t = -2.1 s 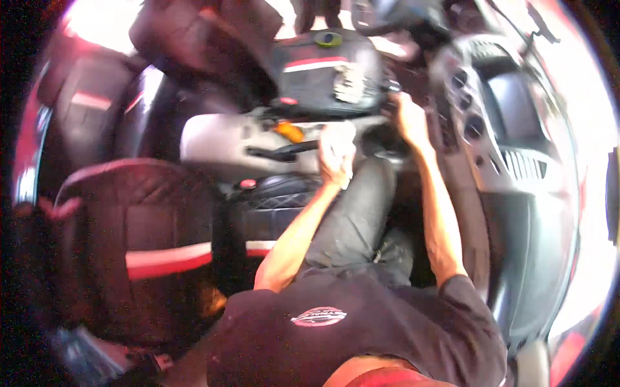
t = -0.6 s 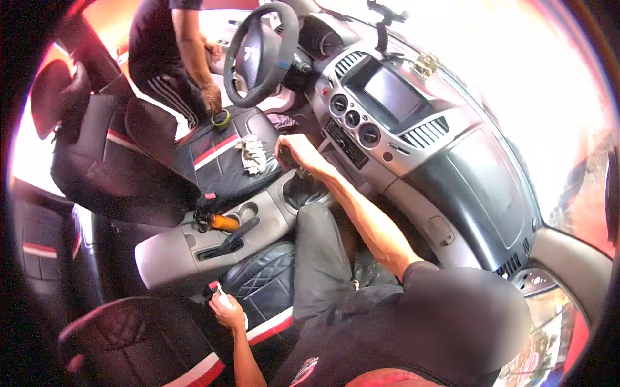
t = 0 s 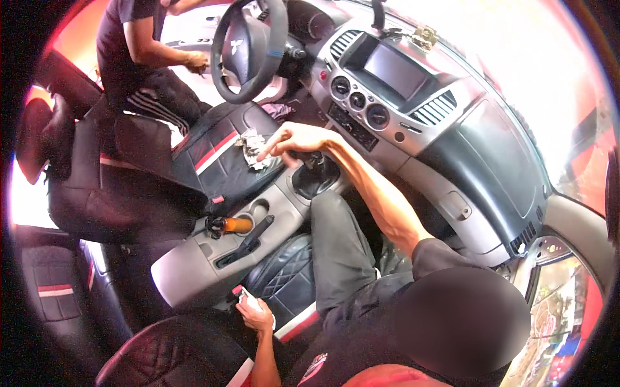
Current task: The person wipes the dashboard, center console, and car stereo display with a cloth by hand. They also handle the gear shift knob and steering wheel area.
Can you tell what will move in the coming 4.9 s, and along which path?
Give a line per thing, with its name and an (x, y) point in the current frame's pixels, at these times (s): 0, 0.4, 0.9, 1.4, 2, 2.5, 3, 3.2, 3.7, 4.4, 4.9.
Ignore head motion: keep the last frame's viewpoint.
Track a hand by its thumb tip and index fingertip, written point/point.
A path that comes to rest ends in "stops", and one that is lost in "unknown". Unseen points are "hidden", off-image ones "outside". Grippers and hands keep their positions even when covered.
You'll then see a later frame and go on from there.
white wiping cloth: (253, 302) (257, 296) (254, 295) (252, 297) (254, 302) (248, 306) (243, 311) (243, 303) (249, 304) stops
right hand: (275, 155)/(260, 160) (286, 111)/(287, 128) (517, 349)/(510, 366) (517, 349)/(514, 360) (454, 199)/(426, 188) (498, 349)/(421, 384) (470, 348)/(433, 355) (454, 355)/(425, 356) (366, 147)/(352, 131) (357, 96)/(363, 75) (373, 192)/(374, 183)

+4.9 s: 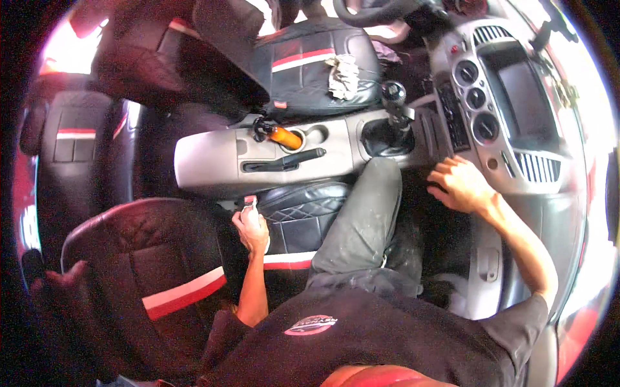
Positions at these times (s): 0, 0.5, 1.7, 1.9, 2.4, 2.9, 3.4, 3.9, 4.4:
white wiping cloth: (253, 216) (242, 215) (239, 216) (238, 218) (236, 217) (255, 218) (391, 90) (381, 84) (382, 95)
left hand: (260, 216)/(247, 208) (242, 213)/(236, 219) (239, 211)/(234, 216) (236, 213)/(232, 218) (234, 213)/(230, 218) (248, 209)/(243, 208) (399, 87)/(388, 74) (387, 86)/(380, 82) (381, 81)/(379, 65)
right hand: (433, 192)/(439, 184) (431, 205)/(433, 192) (429, 225)/(427, 208) (426, 224)/(429, 208) (423, 229)/(425, 212) (422, 210)/(425, 192) (426, 210)/(426, 192) (422, 209)/(426, 194) (419, 216)/(424, 201)

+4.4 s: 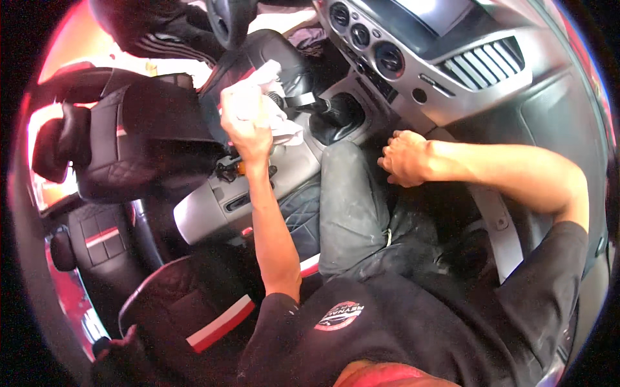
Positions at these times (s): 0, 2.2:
white wiping cloth: (268, 102) (308, 150)
left hand: (258, 91)/(249, 79) (305, 142)/(299, 134)

